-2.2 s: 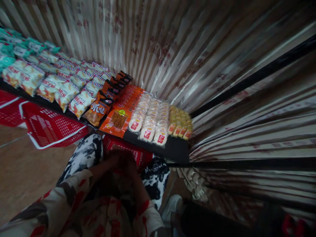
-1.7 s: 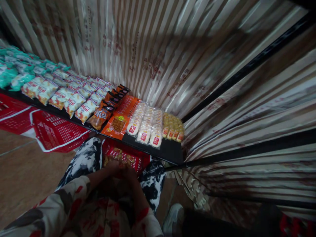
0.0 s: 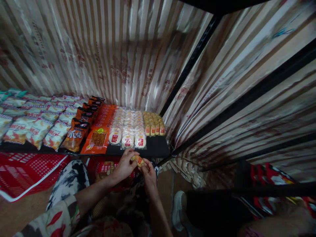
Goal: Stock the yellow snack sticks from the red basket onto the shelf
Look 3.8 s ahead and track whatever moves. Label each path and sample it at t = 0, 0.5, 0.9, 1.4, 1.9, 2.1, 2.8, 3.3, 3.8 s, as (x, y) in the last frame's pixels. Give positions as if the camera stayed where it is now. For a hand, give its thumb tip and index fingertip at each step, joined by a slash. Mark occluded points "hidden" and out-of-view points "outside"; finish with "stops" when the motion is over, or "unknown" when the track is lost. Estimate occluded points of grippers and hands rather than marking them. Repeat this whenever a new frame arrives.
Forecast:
yellow snack stick packet: (139, 161) (149, 156) (154, 154) (158, 151) (157, 145) (155, 141) (150, 134) stops
left hand: (135, 160)/(139, 155) (146, 155)/(152, 145) (153, 153)/(159, 144) (158, 152)/(162, 142) (157, 151)/(161, 142) (154, 151)/(158, 144) (149, 147)/(153, 140) (150, 144)/(152, 139) (151, 147)/(152, 143)
right hand: (142, 164)/(143, 160) (151, 161)/(152, 156) (153, 160)/(156, 152) (158, 158)/(159, 152) (156, 150)/(158, 146) (155, 145)/(157, 141) (152, 139)/(152, 135) (152, 140)/(151, 137) (154, 143)/(151, 139)

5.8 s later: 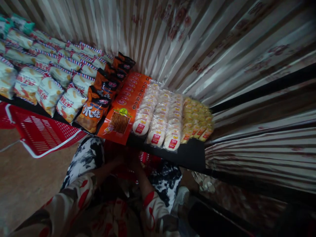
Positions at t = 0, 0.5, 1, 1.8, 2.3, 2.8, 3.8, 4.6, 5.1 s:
yellow snack stick packet: hidden hidden hidden hidden (141, 167) (145, 171) (163, 172) (174, 171) (187, 168)

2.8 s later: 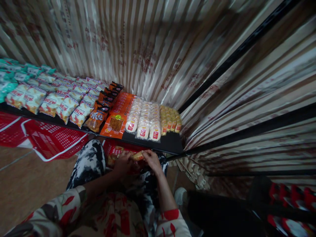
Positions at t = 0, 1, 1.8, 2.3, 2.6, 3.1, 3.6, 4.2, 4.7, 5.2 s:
yellow snack stick packet: (138, 156) (149, 152) (156, 150) (164, 147) (168, 146) (172, 141) (173, 134) (170, 129) stops
left hand: (130, 160)/(133, 155) (146, 153)/(147, 147) (155, 146)/(157, 141) (164, 144)/(165, 139) (169, 144)/(169, 139) (171, 142)/(172, 136) (171, 140)/(169, 134) stops
right hand: (143, 152)/(142, 155) (157, 147)/(153, 152) (164, 151)/(160, 149) (165, 151)/(168, 146) (168, 150)/(171, 145) (172, 143)/(175, 140) (174, 134)/(177, 133) (171, 130)/(174, 129) (171, 132)/(172, 132) (171, 133)/(171, 132)

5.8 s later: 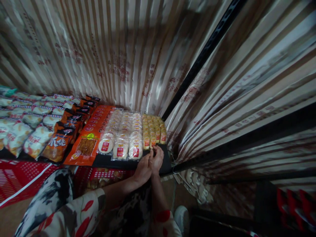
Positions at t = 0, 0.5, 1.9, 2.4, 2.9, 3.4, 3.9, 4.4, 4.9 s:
left hand: (151, 160)/(154, 156) (144, 181)/(148, 177) unknown
right hand: (153, 150)/(153, 147) (144, 172)/(142, 166) unknown

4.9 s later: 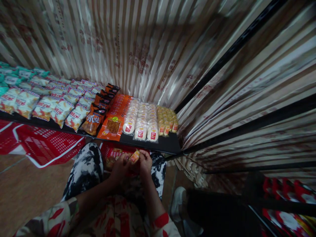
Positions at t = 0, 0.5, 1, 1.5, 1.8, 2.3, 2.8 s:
yellow snack stick packet: (135, 157) (136, 156) (144, 151) (152, 148) (160, 147) (166, 146) (172, 142)
left hand: (130, 159)/(130, 157) (136, 160)/(136, 156) (143, 155)/(143, 151) (150, 150)/(151, 148) (157, 149)/(158, 148) (163, 148)/(165, 149) (169, 145)/(172, 146)
right hand: (140, 153)/(140, 152) (141, 152)/(141, 150) (148, 148)/(150, 148) (155, 147)/(156, 146) (163, 148)/(163, 145) (169, 148)/(168, 146) (174, 145)/(174, 141)

